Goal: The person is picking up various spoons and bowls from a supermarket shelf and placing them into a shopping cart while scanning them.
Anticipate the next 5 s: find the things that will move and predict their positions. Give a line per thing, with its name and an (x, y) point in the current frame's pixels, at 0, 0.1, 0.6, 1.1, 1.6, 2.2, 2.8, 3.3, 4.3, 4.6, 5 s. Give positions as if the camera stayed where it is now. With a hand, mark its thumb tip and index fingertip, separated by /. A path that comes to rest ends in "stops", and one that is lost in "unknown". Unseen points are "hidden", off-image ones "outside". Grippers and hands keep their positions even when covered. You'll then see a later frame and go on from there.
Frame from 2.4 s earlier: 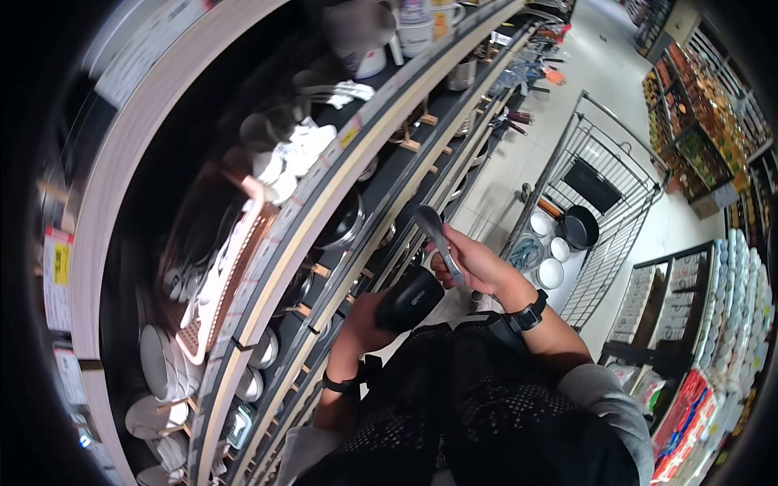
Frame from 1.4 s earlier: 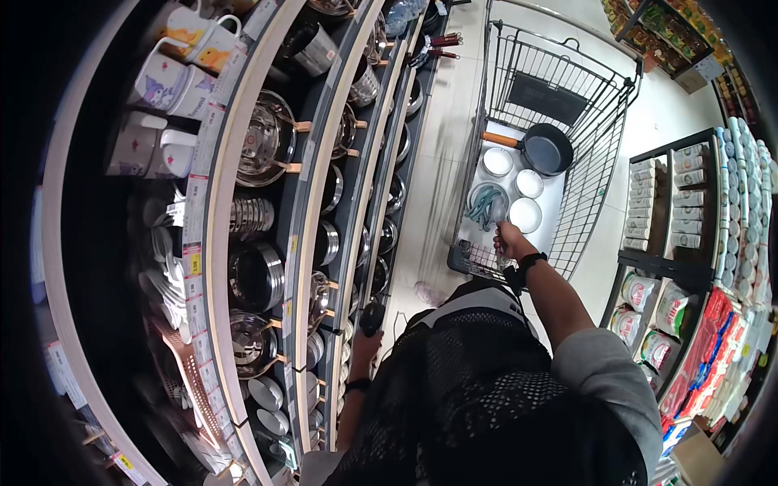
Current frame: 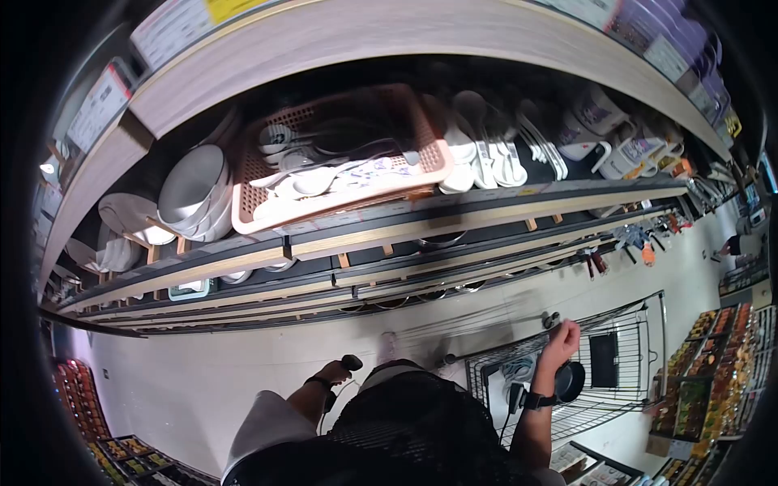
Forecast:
black handheld barcode scanner: (351, 362) (350, 359) (328, 353) (333, 331) (356, 307) (514, 313) (516, 321) (415, 352) (351, 389) (337, 383) (311, 375)
grey soup spoon: hidden hidden hidden hidden (539, 201) (555, 300) (557, 356) (537, 359) hidden hidden hidden
left hand: (349, 374)/(345, 373) (349, 371)/(345, 369) (330, 363)/(327, 365) (346, 320)/(344, 325) (358, 318)/(351, 321) (509, 332)/(510, 319) (511, 340)/(506, 339) (417, 367)/(410, 365) (355, 400)/(350, 400) (340, 395)/(337, 395) (317, 382)/(315, 384)
right hand: (562, 311)/(557, 318) (544, 284)/(542, 287) (389, 142)/(391, 141) (425, 115)/(413, 101) (532, 246)/(553, 218) (550, 328)/(557, 319) (560, 359)/(558, 358) (539, 363)/(536, 362) (540, 379)/(536, 377) (535, 312)/(534, 311) (347, 171)/(349, 160)

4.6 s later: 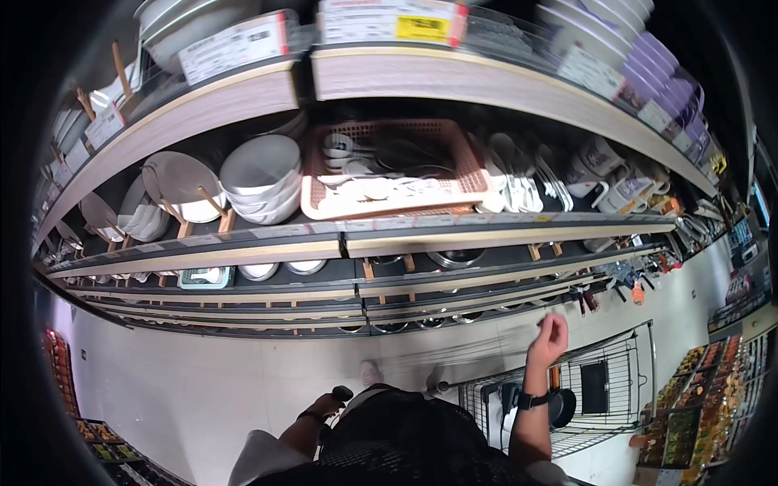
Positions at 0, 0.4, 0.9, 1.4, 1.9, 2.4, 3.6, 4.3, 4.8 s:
black handheld barcode scanner: (342, 392) (315, 382) (313, 400) (322, 363) (418, 322) (547, 352) (551, 344) (487, 328) (436, 349)
grey soup spoon: hidden hidden hidden (471, 150) (583, 242) (638, 303) (596, 308) (552, 376) (536, 379)
left hand: (344, 404)/(340, 404) (321, 390)/(318, 391) (314, 407)/(313, 407) (327, 373)/(324, 375) (416, 342)/(413, 337) (538, 371)/(555, 348) (539, 356)/(552, 346) (482, 343)/(478, 341) (437, 361)/(432, 361)
right hand: (548, 314)/(547, 313) (415, 173)/(414, 165) (423, 178)/(425, 168) (473, 149)/(477, 148) (594, 276)/(577, 256) (624, 329)/(627, 312) (587, 333)/(579, 320) (549, 380)/(545, 378) (531, 379)/(529, 378)

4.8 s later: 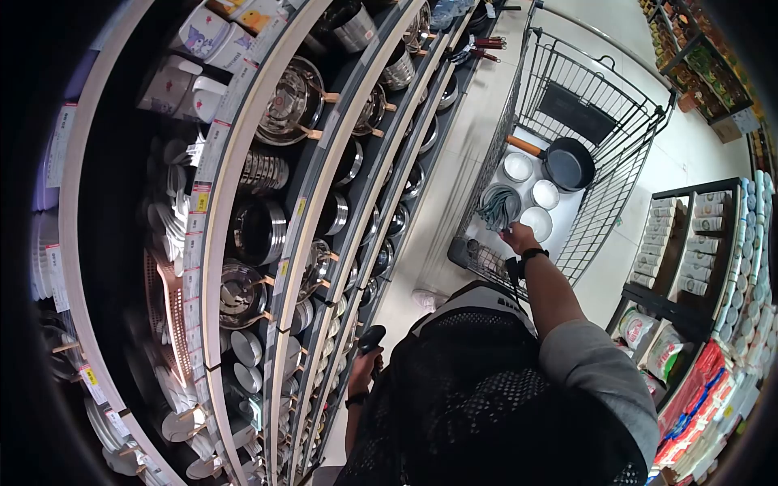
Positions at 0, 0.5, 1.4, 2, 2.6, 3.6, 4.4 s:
black handheld barcode scanner: (371, 338) (383, 366) (385, 392) (382, 390) (369, 378) (334, 364) (380, 328)
grey soup spoon: hidden hidden hidden hidden (178, 364) (277, 324) (525, 214)
left hand: (381, 344)/(379, 347) (391, 372)/(387, 377) (391, 396)/(393, 398) (390, 399)/(393, 399) (375, 380)/(376, 380) (361, 385)/(339, 359) (393, 343)/(389, 349)
right hand: (506, 222)/(504, 222) (514, 242)/(513, 240) (194, 346)/(197, 333) (198, 344)/(206, 328) (181, 360)/(171, 360) (361, 349)/(352, 360) (534, 211)/(536, 209)

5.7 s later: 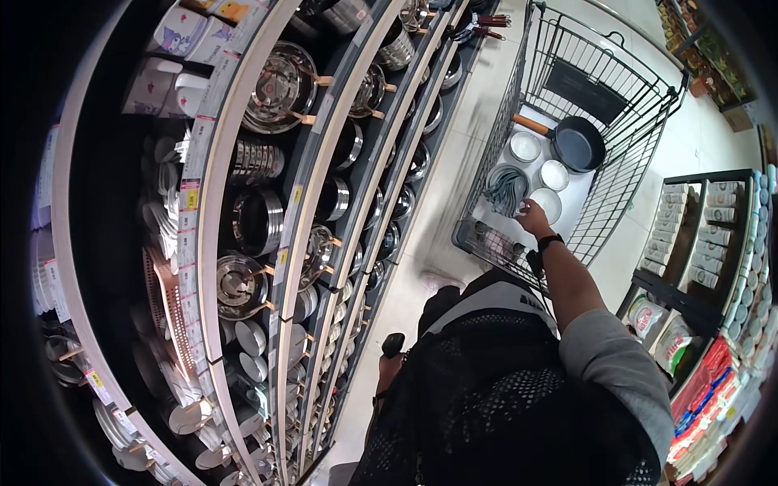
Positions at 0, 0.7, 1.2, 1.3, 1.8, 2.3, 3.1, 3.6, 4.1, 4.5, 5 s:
black handheld barcode scanner: (393, 345) (411, 362) (396, 365) (392, 367) (385, 373) (376, 367) (310, 336) (337, 294) (346, 269) (347, 292) (364, 297)
grey soup spoon: hidden hidden hidden hidden hidden (181, 338) (291, 270) (309, 253) (507, 186) (518, 195) hidden
left hand: (402, 349)/(401, 355) (417, 368)/(417, 373) (401, 371)/(404, 372) (399, 373)/(400, 376) (391, 376)/(393, 378) (382, 366)/(382, 367) (318, 352)/(304, 330) (342, 314)/(337, 299) (364, 286)/(360, 279) (367, 302)/(363, 295) (378, 310)/(373, 304)
right hand: (515, 215)/(522, 197) (508, 218)/(508, 208) (209, 369)/(206, 369) (195, 374)/(195, 371) (201, 341)/(197, 326) (200, 352)/(185, 339) (316, 302)/(295, 266) (354, 275)/(320, 242) (512, 188)/(508, 191) (521, 201)/(518, 208) (516, 214)/(518, 217)

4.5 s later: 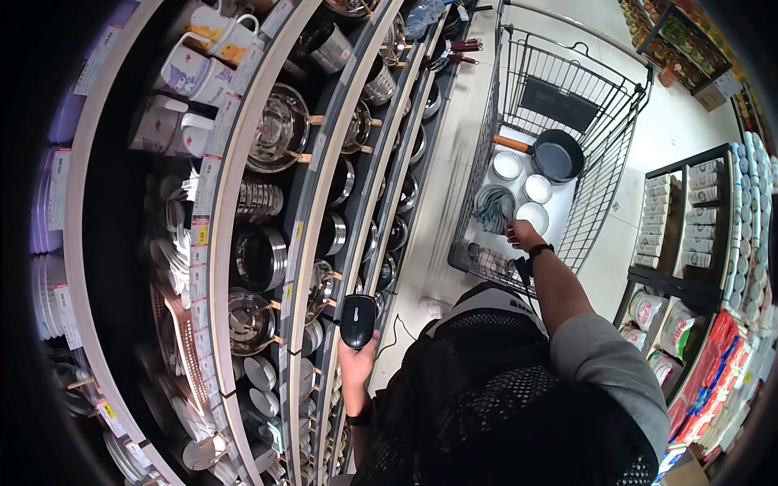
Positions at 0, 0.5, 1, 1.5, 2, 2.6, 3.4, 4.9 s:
black handheld barcode scanner: (357, 321) (373, 326) (418, 379) (403, 390) (401, 406) (378, 393) (307, 393) (388, 300)
grey soup spoon: hidden hidden hidden hidden hidden (205, 366) (282, 332) (509, 215)
left hand: (377, 329)/(373, 322) (387, 336)/(382, 332) (427, 388)/(424, 387) (413, 394)/(414, 395) (410, 410)/(411, 411) (387, 397)/(388, 397) (320, 404)/(305, 389) (405, 319)/(396, 294)
right hand: (511, 220)/(509, 227) (508, 233)/(510, 236) (525, 231)/(526, 234) (234, 378)/(230, 380) (215, 366)/(209, 355) (204, 357)/(199, 357) (310, 352)/(292, 332) (515, 219)/(512, 224)

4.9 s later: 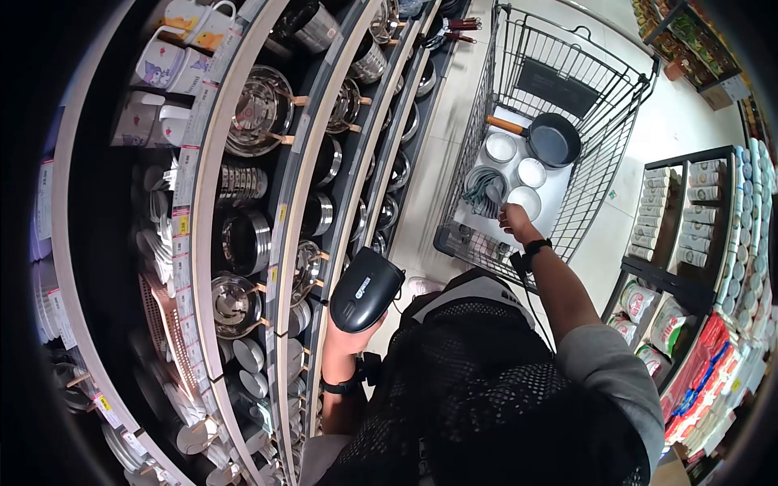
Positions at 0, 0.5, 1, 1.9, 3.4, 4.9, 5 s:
black handheld barcode scanner: (365, 290) (353, 304) (336, 329) (306, 405) (298, 376) (379, 347) (378, 348)
grey soup spoon: hidden hidden hidden hidden (251, 343) (497, 193) (500, 194)
left hand: (382, 310)/(372, 284) (370, 323)/(359, 298) (349, 347)/(340, 331) (321, 415)/(305, 404) (313, 387)/(297, 372) (396, 357)/(389, 348) (395, 357)/(388, 349)
right hand: (502, 203)/(500, 208) (498, 214)/(508, 204) (507, 231)/(506, 225) (190, 376)/(188, 371) (280, 353)/(257, 337) (497, 198)/(498, 196) (502, 199)/(502, 195)

